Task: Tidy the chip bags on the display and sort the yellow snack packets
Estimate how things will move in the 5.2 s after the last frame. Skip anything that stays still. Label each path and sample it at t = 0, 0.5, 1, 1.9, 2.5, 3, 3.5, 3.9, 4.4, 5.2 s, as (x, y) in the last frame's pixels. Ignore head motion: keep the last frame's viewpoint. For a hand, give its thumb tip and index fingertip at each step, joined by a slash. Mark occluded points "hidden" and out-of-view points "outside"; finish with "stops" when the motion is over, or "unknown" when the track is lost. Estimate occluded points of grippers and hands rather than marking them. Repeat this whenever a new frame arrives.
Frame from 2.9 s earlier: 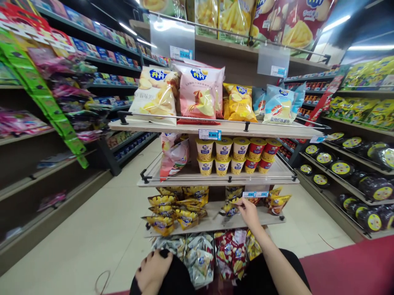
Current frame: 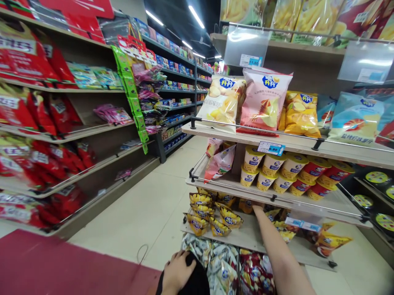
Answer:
yellow cone snack packet: (246, 206) (246, 206) (247, 209) (248, 215) (249, 215) (249, 214) (250, 214) (253, 210) stops
yellow cone snack packet: (230, 217) (227, 217) (230, 220) (230, 220) (230, 220) (230, 220) (230, 220) (231, 220) (250, 224) (251, 223)

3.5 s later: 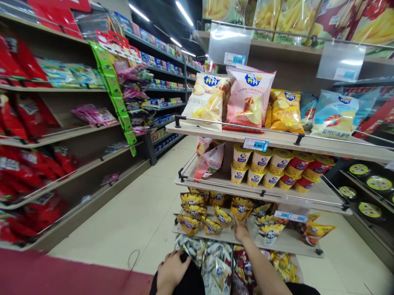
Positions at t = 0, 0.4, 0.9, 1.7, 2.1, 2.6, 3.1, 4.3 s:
yellow cone snack packet: (222, 217) (223, 217) (241, 220) (243, 219) (243, 218) (243, 218) (243, 218) (243, 214)
yellow cone snack packet: (211, 226) (211, 226) (211, 226) (211, 226) (211, 226) (236, 232) (244, 233) (243, 238)
right hand: (236, 232)/(236, 218) (232, 224)/(231, 222) (253, 222)/(252, 220) (236, 215)/(246, 214) (222, 240)/(230, 229) (247, 236)/(243, 238) (247, 241)/(257, 239) (250, 215)/(248, 209)

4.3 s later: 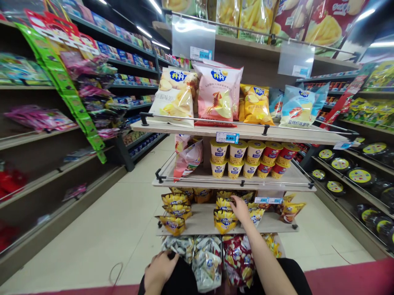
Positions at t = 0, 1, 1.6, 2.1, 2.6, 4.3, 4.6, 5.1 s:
right hand: (233, 205)/(231, 199) (233, 193)/(229, 187) unknown

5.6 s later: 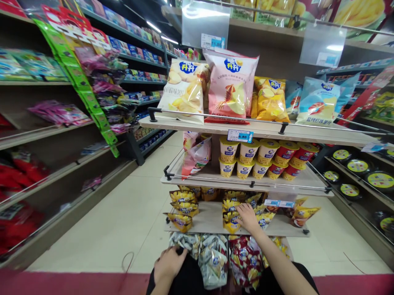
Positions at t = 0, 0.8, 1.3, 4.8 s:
right hand: (235, 219)/(235, 210) (238, 225)/(245, 214) (256, 226)/(270, 220) unknown

